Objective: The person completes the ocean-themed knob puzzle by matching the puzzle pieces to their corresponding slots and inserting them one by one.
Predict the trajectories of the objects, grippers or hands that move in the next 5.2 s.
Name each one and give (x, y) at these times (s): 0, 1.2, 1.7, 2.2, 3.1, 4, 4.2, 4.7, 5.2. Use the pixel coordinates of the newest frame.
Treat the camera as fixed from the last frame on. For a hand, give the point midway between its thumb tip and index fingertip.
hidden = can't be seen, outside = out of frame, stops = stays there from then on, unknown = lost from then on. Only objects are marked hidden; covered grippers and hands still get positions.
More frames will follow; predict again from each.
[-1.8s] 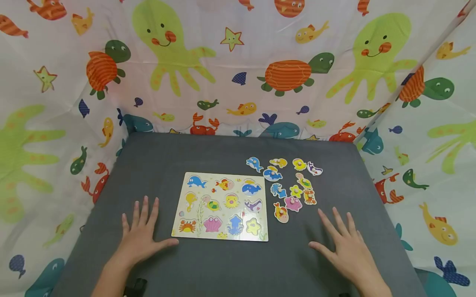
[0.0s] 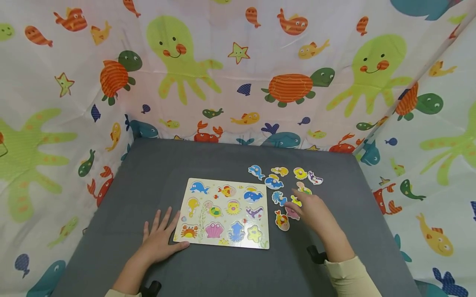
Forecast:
light blue dolphin puzzle piece: (256, 172) (256, 172) (256, 172) (254, 171) (253, 170) (227, 171) (216, 174) (198, 182) (194, 187)
right hand: (289, 198) (268, 175) (263, 170) (258, 172) (257, 169) (231, 171) (221, 174) (204, 182) (200, 186)

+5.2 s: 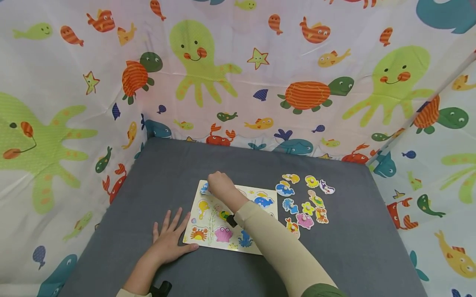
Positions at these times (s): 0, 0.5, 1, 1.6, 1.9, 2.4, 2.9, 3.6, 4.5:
right hand: (212, 188) (211, 188) (211, 187) (212, 188) (212, 187) (210, 190) (211, 189) (227, 184) (268, 180)

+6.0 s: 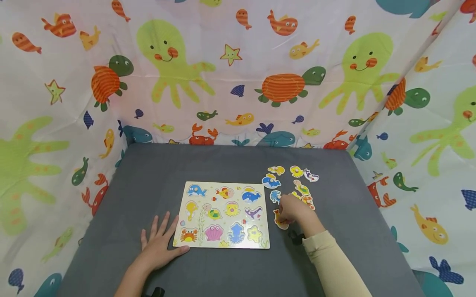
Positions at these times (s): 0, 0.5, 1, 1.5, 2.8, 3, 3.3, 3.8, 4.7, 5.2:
orange and yellow fish puzzle piece: (281, 219) (275, 207) (252, 192) (227, 190) (224, 193) stops
right hand: (284, 219) (275, 206) (253, 191) (229, 187) (224, 190) (224, 190) (225, 190) (232, 186) (270, 176) (272, 179)

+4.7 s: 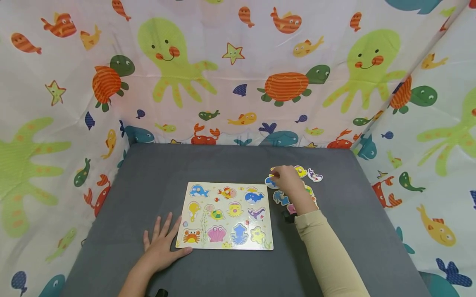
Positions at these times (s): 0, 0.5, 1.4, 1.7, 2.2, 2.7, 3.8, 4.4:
dark blue whale puzzle piece: (271, 182) (271, 182) (267, 181) (256, 188) (251, 195) (251, 196) (254, 195) (254, 195)
right hand: (273, 176) (275, 179) (269, 180) (258, 186) (253, 192) (253, 194) (257, 190) (281, 182)

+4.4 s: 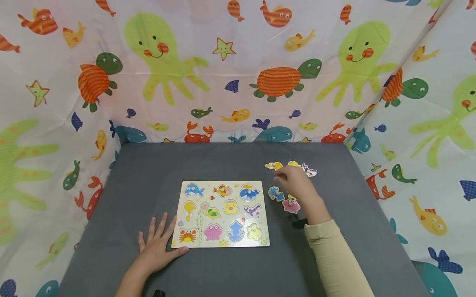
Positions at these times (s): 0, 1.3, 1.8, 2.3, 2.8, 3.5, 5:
yellow seahorse puzzle piece: (274, 166) (274, 166) (273, 166) (271, 164) (263, 182) (217, 202) (187, 210)
right hand: (276, 178) (277, 163) (275, 165) (275, 165) (266, 182) (222, 199) (190, 208)

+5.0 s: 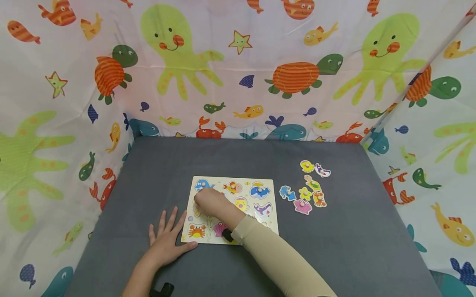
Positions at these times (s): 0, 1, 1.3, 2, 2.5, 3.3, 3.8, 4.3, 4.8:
green turtle puzzle piece: (312, 183) (312, 183) (312, 183) (312, 183) (312, 183) (314, 179) (301, 177) (271, 187) (240, 199)
right hand: (201, 204) (224, 196) (237, 193) (287, 178) (316, 181) (315, 178) (302, 180) (273, 189) (246, 200)

